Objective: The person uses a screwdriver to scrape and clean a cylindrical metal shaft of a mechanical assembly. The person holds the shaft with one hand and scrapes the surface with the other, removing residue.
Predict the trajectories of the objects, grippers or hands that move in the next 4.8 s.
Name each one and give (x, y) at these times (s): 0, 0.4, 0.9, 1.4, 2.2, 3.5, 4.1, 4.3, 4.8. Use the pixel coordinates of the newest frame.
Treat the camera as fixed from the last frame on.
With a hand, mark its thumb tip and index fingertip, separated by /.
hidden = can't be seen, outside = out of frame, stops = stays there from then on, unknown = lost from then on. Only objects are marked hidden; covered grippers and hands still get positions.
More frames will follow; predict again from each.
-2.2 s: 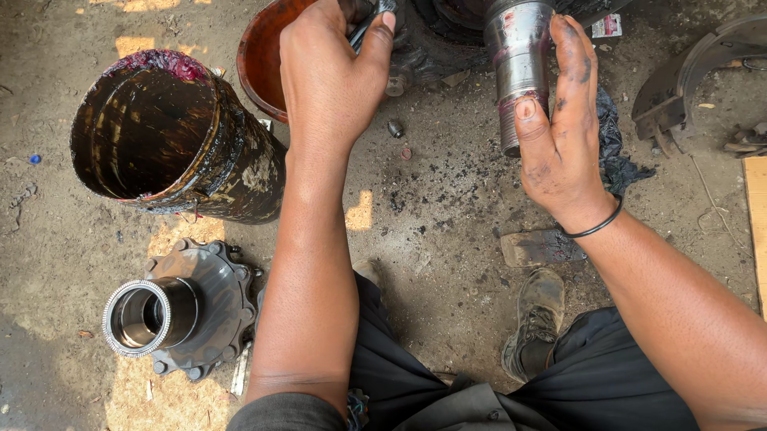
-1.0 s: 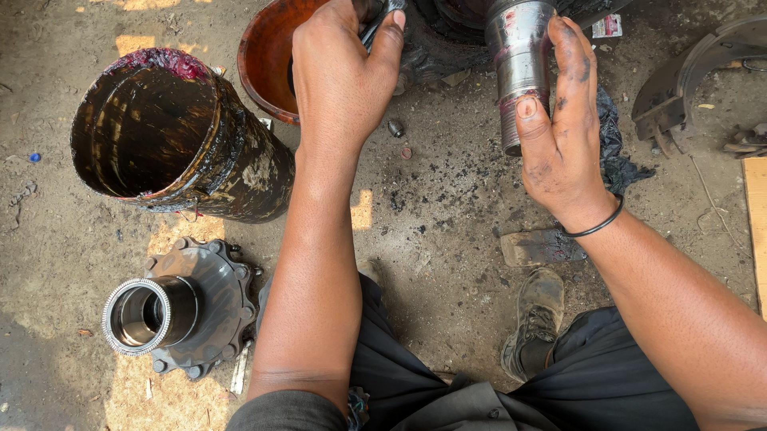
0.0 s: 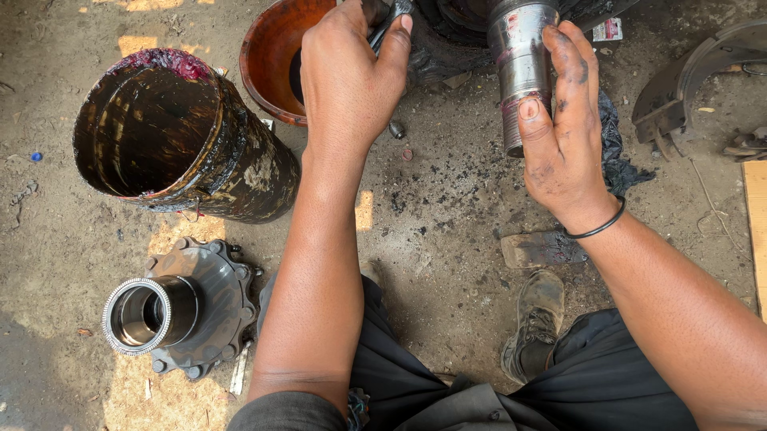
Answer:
dark-handled screwdriver: (397, 11) (402, 12) (389, 12) (393, 12) (391, 11) (383, 13) (395, 21) (406, 23) (440, 28)
left hand: (402, 23)/(376, 38) (407, 23)/(386, 32) (398, 15)/(382, 10) (401, 19)/(376, 30) (401, 12)/(386, 11) (388, 20)/(368, 15) (404, 33)/(374, 33) (412, 34)/(390, 23) (444, 46)/(427, 33)

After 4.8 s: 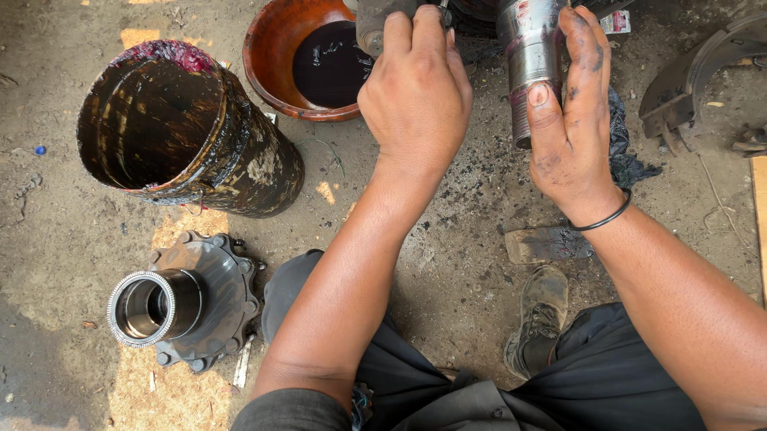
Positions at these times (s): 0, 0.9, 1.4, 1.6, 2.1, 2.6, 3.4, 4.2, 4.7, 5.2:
dark-handled screwdriver: (446, 17) (408, 31) (392, 27) (397, 30) (387, 42) (400, 33) (398, 31) (409, 69) (415, 84) (425, 91)
left hand: (450, 35)/(433, 22) (412, 42)/(393, 45) (397, 38)/(379, 46) (402, 39)/(385, 45) (393, 53)/(368, 62) (404, 44)/(386, 45) (403, 42)/(388, 40) (412, 81)/(388, 63) (417, 97)/(397, 90) (423, 106)/(402, 97)

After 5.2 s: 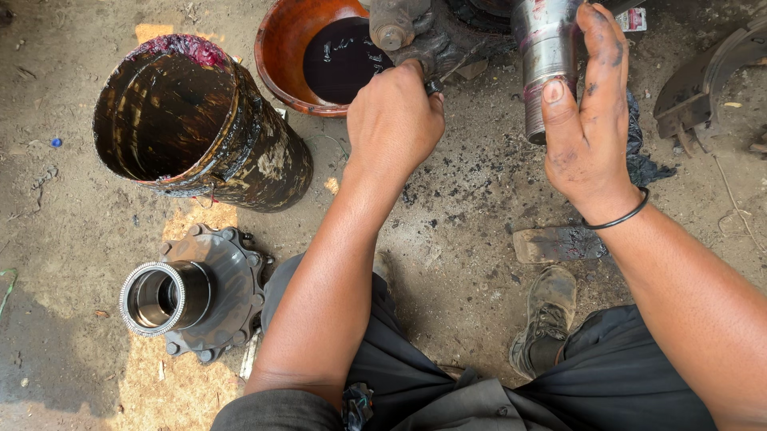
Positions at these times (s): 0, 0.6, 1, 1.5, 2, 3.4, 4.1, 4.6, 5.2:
dark-handled screwdriver: (435, 85) (427, 100) (425, 83) (426, 98) (426, 115) (451, 103) (442, 92) (439, 75) (449, 75)
left hand: (433, 101)/(412, 91) (407, 119)/(402, 105) (417, 101)/(405, 98) (411, 121)/(405, 108) (410, 150)/(408, 137) (458, 115)/(435, 124) (450, 103)/(430, 106) (458, 79)/(451, 97) (470, 76)/(463, 95)

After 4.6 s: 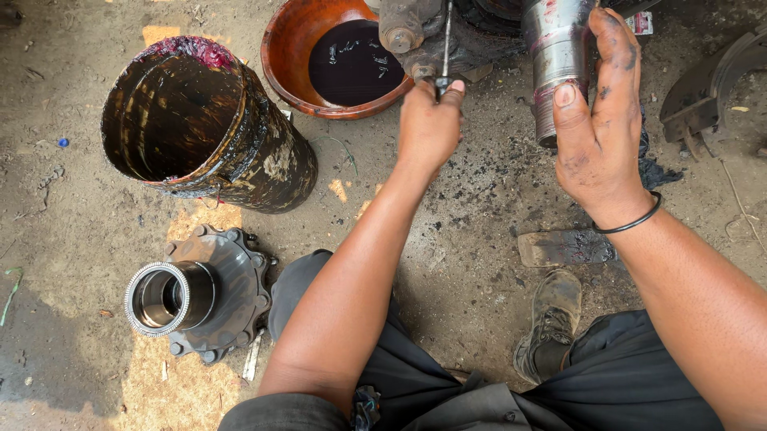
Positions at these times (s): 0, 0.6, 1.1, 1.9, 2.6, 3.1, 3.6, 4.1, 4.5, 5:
dark-handled screwdriver: (443, 80) (454, 81) (466, 94) (455, 78) (458, 66) (448, 39) (439, 40) (449, 29) (460, 21) (471, 24)
left hand: (463, 85)/(455, 102) (475, 82)/(468, 101) (486, 94)/(480, 114) (474, 80)/(470, 96) (477, 73)/(468, 86) (468, 48)/(455, 66) (453, 47)/(437, 60) (470, 29)/(450, 36) (487, 14)/(479, 34) (490, 24)/(487, 33)

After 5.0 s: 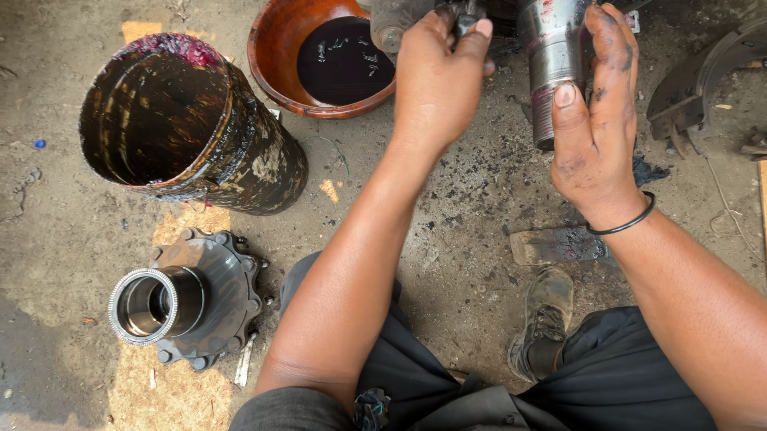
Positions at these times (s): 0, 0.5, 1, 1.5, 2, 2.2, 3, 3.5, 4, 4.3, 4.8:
dark-handled screwdriver: (467, 22) (452, 27) stops
left hand: (486, 21)/(483, 31) (470, 38)/(465, 19) (466, 39)/(456, 37) (467, 46)/(459, 52) (473, 54)/(465, 62) (474, 54)/(463, 62) (474, 55)/(464, 63) (473, 53)/(465, 62) (473, 53)/(464, 63) (472, 55)/(463, 62) (462, 46)/(446, 45)

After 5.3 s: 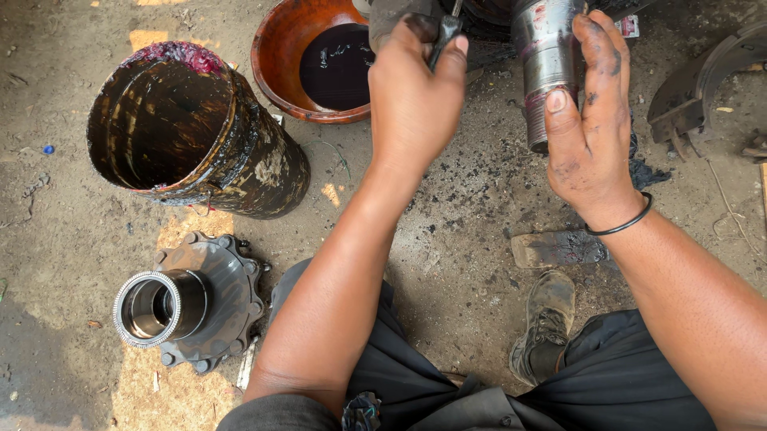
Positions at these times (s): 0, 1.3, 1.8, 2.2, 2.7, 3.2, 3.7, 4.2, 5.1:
dark-handled screwdriver: (451, 25) (461, 27) (516, 34) (466, 30) (474, 17) (476, 19) outside outside (416, 7)
left hand: (455, 50)/(444, 47) (465, 52)/(453, 48) (517, 66)/(493, 37) (472, 52)/(455, 33) (480, 30)/(472, 15) (482, 39)/(472, 23) outside (423, 7)/outside (418, 19)/(396, 0)

